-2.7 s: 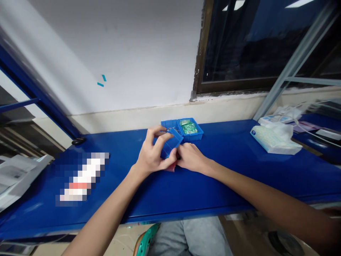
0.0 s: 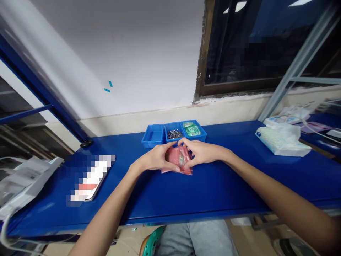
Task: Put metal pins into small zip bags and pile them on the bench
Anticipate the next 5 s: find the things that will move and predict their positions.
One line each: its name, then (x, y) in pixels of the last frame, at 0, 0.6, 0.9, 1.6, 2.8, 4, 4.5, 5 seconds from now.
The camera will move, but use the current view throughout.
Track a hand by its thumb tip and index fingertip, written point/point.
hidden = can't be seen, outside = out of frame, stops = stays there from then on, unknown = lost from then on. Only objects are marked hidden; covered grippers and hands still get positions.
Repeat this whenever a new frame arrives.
pile of pink zip bags: (178, 159) (179, 160) (173, 160) (173, 162) (171, 162) (171, 162) (170, 162) (176, 163)
filled pink zip bag: hidden (172, 153) (167, 156) (141, 189) (150, 187) (150, 187) (154, 191) (161, 191)
left hand: (179, 170)/(181, 143) (175, 163)/(170, 134) (168, 164)/(166, 149) (167, 160)/(156, 152) (164, 142)/(167, 130) (170, 139)/(168, 133) (168, 173)/(168, 156) (172, 162)/(166, 157)
right hand: (185, 169)/(178, 148) (181, 152)/(183, 152) (181, 167)/(173, 151) (179, 153)/(177, 150) (189, 137)/(186, 137) (184, 141)/(182, 140) (177, 164)/(170, 150) (184, 157)/(178, 148)

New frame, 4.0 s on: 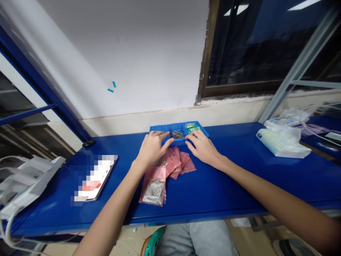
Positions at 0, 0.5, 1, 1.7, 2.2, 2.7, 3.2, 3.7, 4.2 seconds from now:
pile of pink zip bags: (175, 163) (173, 162) (179, 163) (174, 161) (180, 159) (186, 160) stops
filled pink zip bag: (154, 187) (158, 191) (165, 191) (172, 185) (172, 190) stops
left hand: (173, 139)/(171, 133) (172, 173)/(171, 156) (175, 162)/(169, 157) (173, 185)/(174, 166) (181, 170)/(186, 167) (190, 168)/(198, 158) (187, 164)/(195, 159) (187, 161)/(192, 158) (193, 165)/(193, 165)
right hand: (187, 142)/(185, 141) (180, 164)/(173, 151) (187, 157)/(181, 148) (191, 170)/(195, 160) (192, 169)/(198, 161) (206, 169)/(205, 159) (202, 166)/(196, 153) (204, 168)/(206, 161) (209, 165)/(205, 157)

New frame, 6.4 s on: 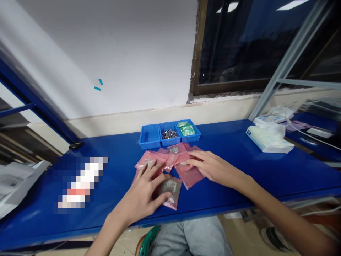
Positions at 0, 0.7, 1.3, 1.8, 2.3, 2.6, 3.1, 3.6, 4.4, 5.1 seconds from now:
left hand: (168, 193)/(172, 178) (165, 190)/(168, 171) (161, 191)/(162, 174) (163, 189)/(162, 178) (161, 188)/(156, 179) (167, 187)/(172, 173) (161, 140)/(165, 136) (161, 140)/(166, 139) (164, 142)/(165, 137) (162, 142)/(165, 137)
right hand: (200, 166)/(185, 165) (193, 180)/(186, 163) (190, 182)/(179, 176) (186, 185)/(177, 173) (187, 186)/(176, 170) (189, 179)/(179, 162) (190, 132)/(189, 133) (189, 138)/(185, 138) (186, 142)/(179, 138) (186, 143)/(179, 137)

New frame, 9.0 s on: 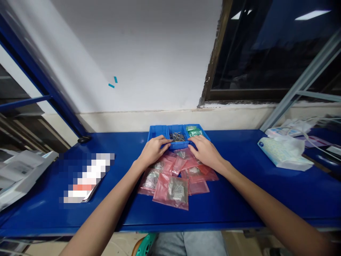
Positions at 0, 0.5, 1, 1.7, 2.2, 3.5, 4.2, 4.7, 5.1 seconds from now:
small blue plastic bin: (177, 136) (177, 136) (177, 136) (178, 136) (187, 133) (185, 138) (182, 141) (180, 143) (179, 144)
bunch of metal pins: (177, 137) (177, 137) (177, 137) (178, 136) (187, 134) (188, 145) (185, 149) (182, 151) (181, 155)
left hand: (171, 144)/(174, 140) (172, 144)/(174, 141) (172, 145)/(173, 144) (173, 142)/(173, 141) (180, 145)/(180, 145) (183, 180)/(176, 165) (178, 177)/(177, 165) (179, 178)/(178, 166) (179, 178)/(177, 168)
right hand: (191, 145)/(188, 140) (191, 144)/(188, 141) (192, 143)/(188, 139) (193, 139)/(189, 137) (195, 130)/(191, 131) (193, 136)/(190, 133) (189, 142)/(189, 130) (186, 146)/(186, 130) (184, 151)/(185, 130)

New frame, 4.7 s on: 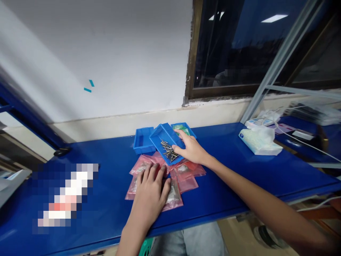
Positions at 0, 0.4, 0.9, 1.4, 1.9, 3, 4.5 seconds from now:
small blue plastic bin: (167, 144) (167, 144) (165, 143) (165, 142) (168, 140) (175, 126) (164, 137)
bunch of metal pins: (169, 151) (168, 156) (166, 162) (167, 166) stops
left hand: (168, 178)/(167, 166) (168, 179)/(166, 169) (168, 179)/(165, 171) (169, 178)/(163, 175) (168, 179)/(165, 164) (167, 164)/(169, 147) (157, 144)/(160, 142)
right hand: (173, 146)/(172, 130) (170, 151)/(170, 130) (169, 153)/(168, 131) (171, 151)/(170, 129) (174, 151)/(171, 128) (184, 128)/(185, 120) (178, 139)/(176, 140)

